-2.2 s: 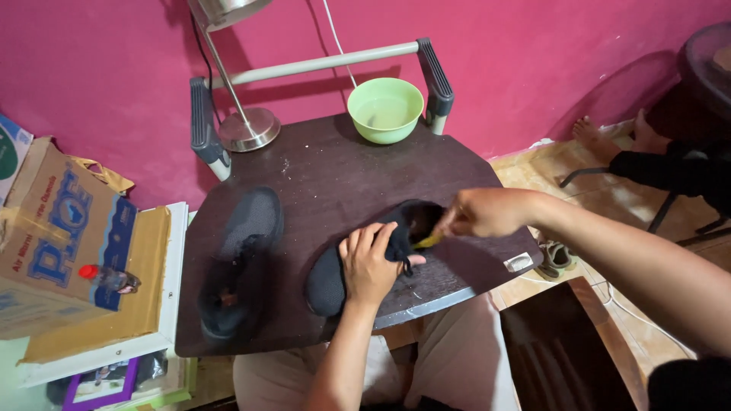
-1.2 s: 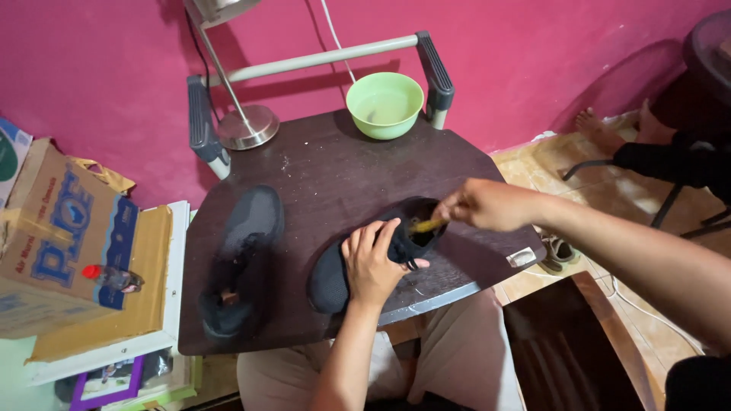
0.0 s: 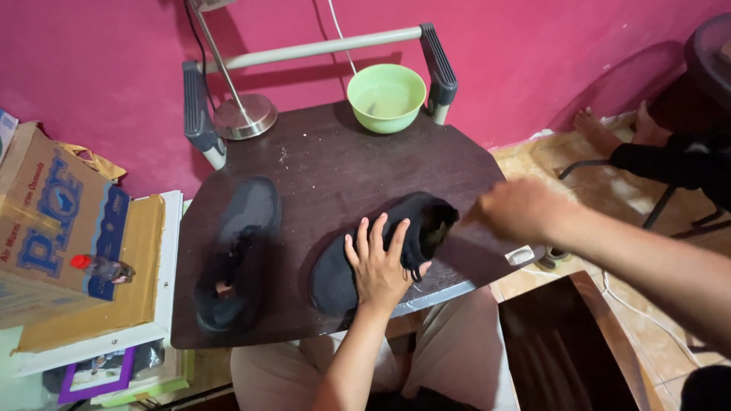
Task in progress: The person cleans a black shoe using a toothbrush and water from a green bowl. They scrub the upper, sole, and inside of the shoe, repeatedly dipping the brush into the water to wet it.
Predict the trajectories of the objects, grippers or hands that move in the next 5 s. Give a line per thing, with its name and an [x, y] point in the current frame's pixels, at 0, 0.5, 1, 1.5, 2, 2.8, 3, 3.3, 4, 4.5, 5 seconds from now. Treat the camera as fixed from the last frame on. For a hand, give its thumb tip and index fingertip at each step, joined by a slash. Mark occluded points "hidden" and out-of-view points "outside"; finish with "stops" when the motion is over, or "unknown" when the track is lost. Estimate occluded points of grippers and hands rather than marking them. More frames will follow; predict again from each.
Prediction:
black lace-up shoe: [382, 251] [378, 251] [379, 253] [410, 267] [389, 264] [382, 259] [383, 260] [382, 258] [381, 259] stops
yellow toothbrush: [459, 226] [464, 239] [468, 252] [485, 274] [450, 232] [458, 229] [464, 223] [446, 237] [421, 256] [414, 262] [416, 267]
left hand: [429, 263]/[404, 221] [429, 264]/[403, 221] [435, 272]/[412, 234] [394, 278]/[369, 243] [372, 272]/[350, 261] [366, 269]/[343, 257] [367, 268]/[345, 257] [366, 267]/[343, 256] [356, 256]/[343, 253] [353, 257]/[340, 253] [350, 254]/[338, 252]
right hand: [477, 232]/[466, 238] [475, 221]/[475, 227] [481, 256]/[475, 261] [515, 293]/[497, 275] [482, 276]/[463, 251] [496, 270]/[476, 239] [502, 273]/[477, 235] [494, 269]/[475, 242] [471, 284]/[452, 253] [466, 288]/[446, 258] [459, 292]/[437, 270]

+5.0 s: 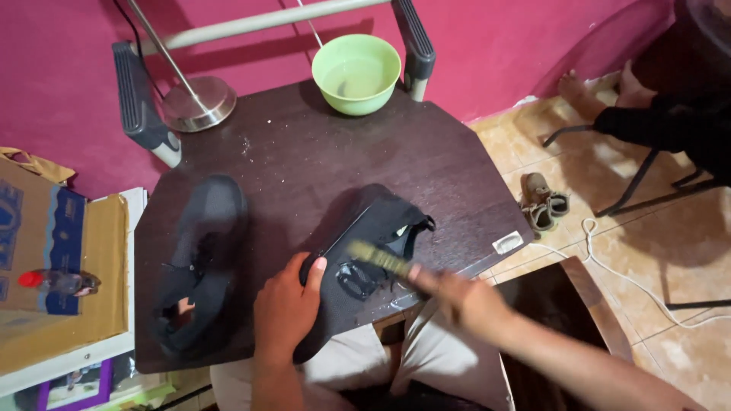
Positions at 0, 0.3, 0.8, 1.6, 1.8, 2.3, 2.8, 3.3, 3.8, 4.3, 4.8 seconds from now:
black lace-up shoe: [352, 267] [351, 262] [333, 259] [332, 239] [373, 229] [389, 230] [384, 237] [384, 235] [389, 236] [392, 235] [393, 229]
yellow toothbrush: [396, 265] [414, 233] [467, 191] [454, 208] [451, 209] [475, 108] [426, 90] [377, 73] [379, 83] [405, 99] [364, 248]
left hand: [321, 262]/[309, 258] [319, 262]/[307, 257] [299, 249]/[290, 249] [343, 182]/[343, 174] [324, 179]/[315, 181] [332, 240]/[323, 277] [342, 292]/[320, 258] [348, 288]/[329, 248] [364, 292]/[326, 239] [369, 294]/[321, 239] [375, 286]/[329, 243]
right hand: [443, 288]/[419, 268] [446, 275]/[426, 253] [494, 225]/[482, 202] [474, 230]/[465, 213] [473, 231]/[465, 214] [485, 133]/[485, 109] [378, 61]/[374, 56] [387, 75]/[382, 67] [397, 112]/[386, 100] [425, 94]/[419, 90] [373, 237]/[369, 239]

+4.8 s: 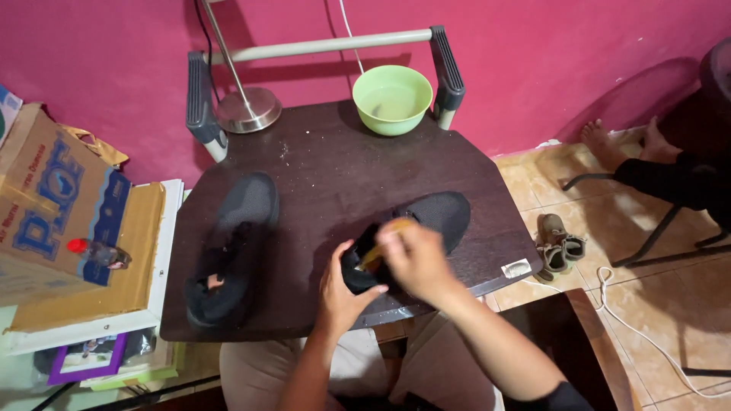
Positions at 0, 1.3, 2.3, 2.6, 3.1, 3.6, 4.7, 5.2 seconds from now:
yellow toothbrush: [380, 245] [379, 233] [380, 224] [381, 235] [377, 227] [362, 222] [368, 241] [391, 239]
left hand: [385, 287]/[348, 242] [390, 290]/[348, 236] [389, 294]/[357, 230] [388, 296]/[355, 237] [386, 298]/[354, 240] [380, 292]/[348, 241] [368, 287]/[351, 240] [368, 289]/[353, 239]
right hand: [390, 236]/[386, 238] [371, 227]/[379, 231] [376, 220]/[383, 228] [365, 230]/[371, 236] [359, 227]/[365, 232] [359, 224]/[363, 234] [379, 231]/[367, 233] [394, 222]/[381, 223]

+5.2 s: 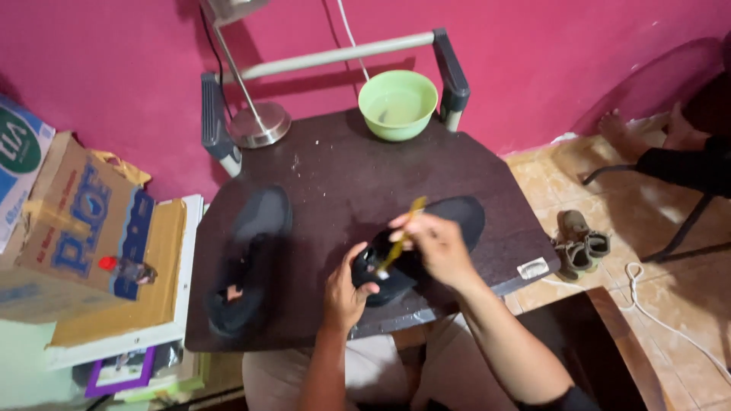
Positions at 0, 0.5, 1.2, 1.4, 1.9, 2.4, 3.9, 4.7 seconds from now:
yellow toothbrush: [400, 239] [398, 234] [374, 233] [383, 235] [365, 239] [355, 239] hidden [379, 230]
right hand: [402, 222]/[389, 224] [401, 217]/[389, 228] [383, 233]/[382, 244] [384, 231]/[385, 244] [371, 245]/[377, 256] [361, 245]/[349, 238] [374, 240]/[368, 242] [375, 237]/[374, 240]

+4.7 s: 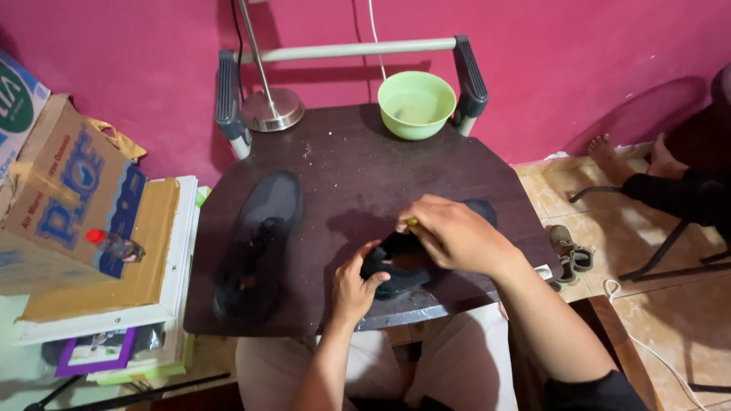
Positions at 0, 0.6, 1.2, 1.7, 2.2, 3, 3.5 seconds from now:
black lace-up shoe: [427, 248] [429, 248] [431, 248] [432, 247] [433, 243] [436, 241] [406, 239]
yellow toothbrush: [411, 225] [398, 219] [403, 222] [415, 220] [437, 236] [434, 252] [485, 260]
left hand: [391, 275]/[375, 242] [393, 274]/[375, 242] [390, 276]/[373, 240] [388, 276]/[372, 241] [415, 301]/[382, 251] [428, 310]/[390, 244] [376, 265]/[355, 250]
right hand: [407, 231]/[405, 234] [401, 227]/[396, 230] [405, 222]/[395, 222] [419, 220]/[413, 216] [428, 236]/[436, 233] [433, 248]/[431, 246] [524, 254]/[519, 250]

